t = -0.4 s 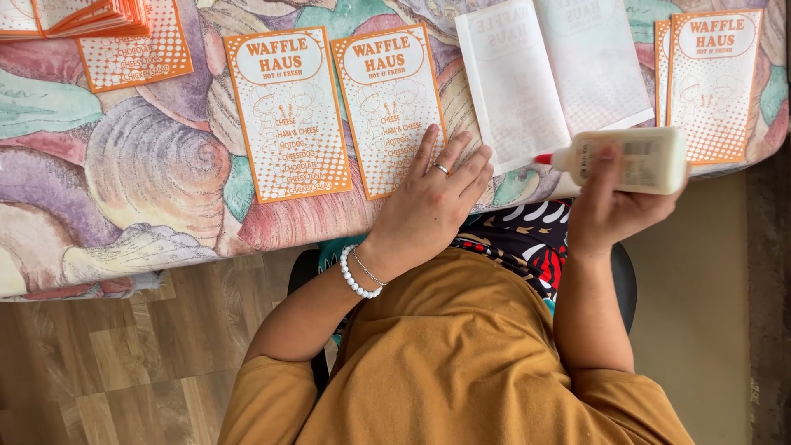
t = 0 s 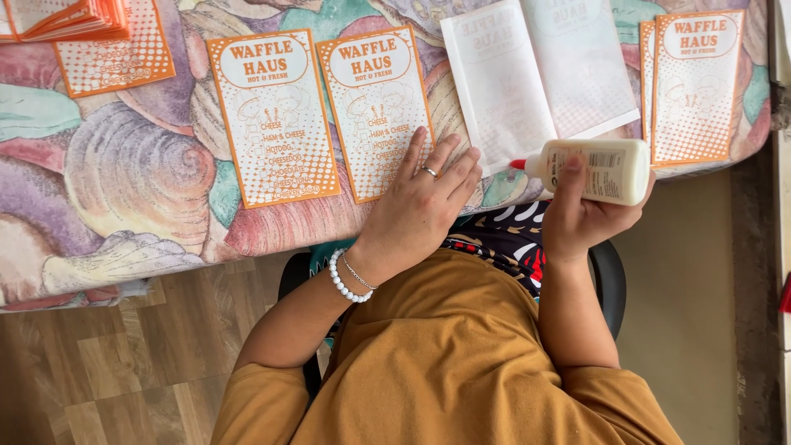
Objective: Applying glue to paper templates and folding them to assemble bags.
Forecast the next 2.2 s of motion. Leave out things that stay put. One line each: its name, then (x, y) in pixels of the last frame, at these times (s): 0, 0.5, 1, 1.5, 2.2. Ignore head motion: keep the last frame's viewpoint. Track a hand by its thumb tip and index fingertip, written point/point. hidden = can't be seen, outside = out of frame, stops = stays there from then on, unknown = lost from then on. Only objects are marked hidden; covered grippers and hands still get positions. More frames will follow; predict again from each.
white glue bottle with red tip: (590, 171) (631, 154) (657, 156) (609, 166) (579, 180)
right hand: (583, 157)/(628, 158) (623, 142)/(668, 145) (652, 143)/(690, 148) (597, 157)/(640, 158) (570, 171)/(614, 170)

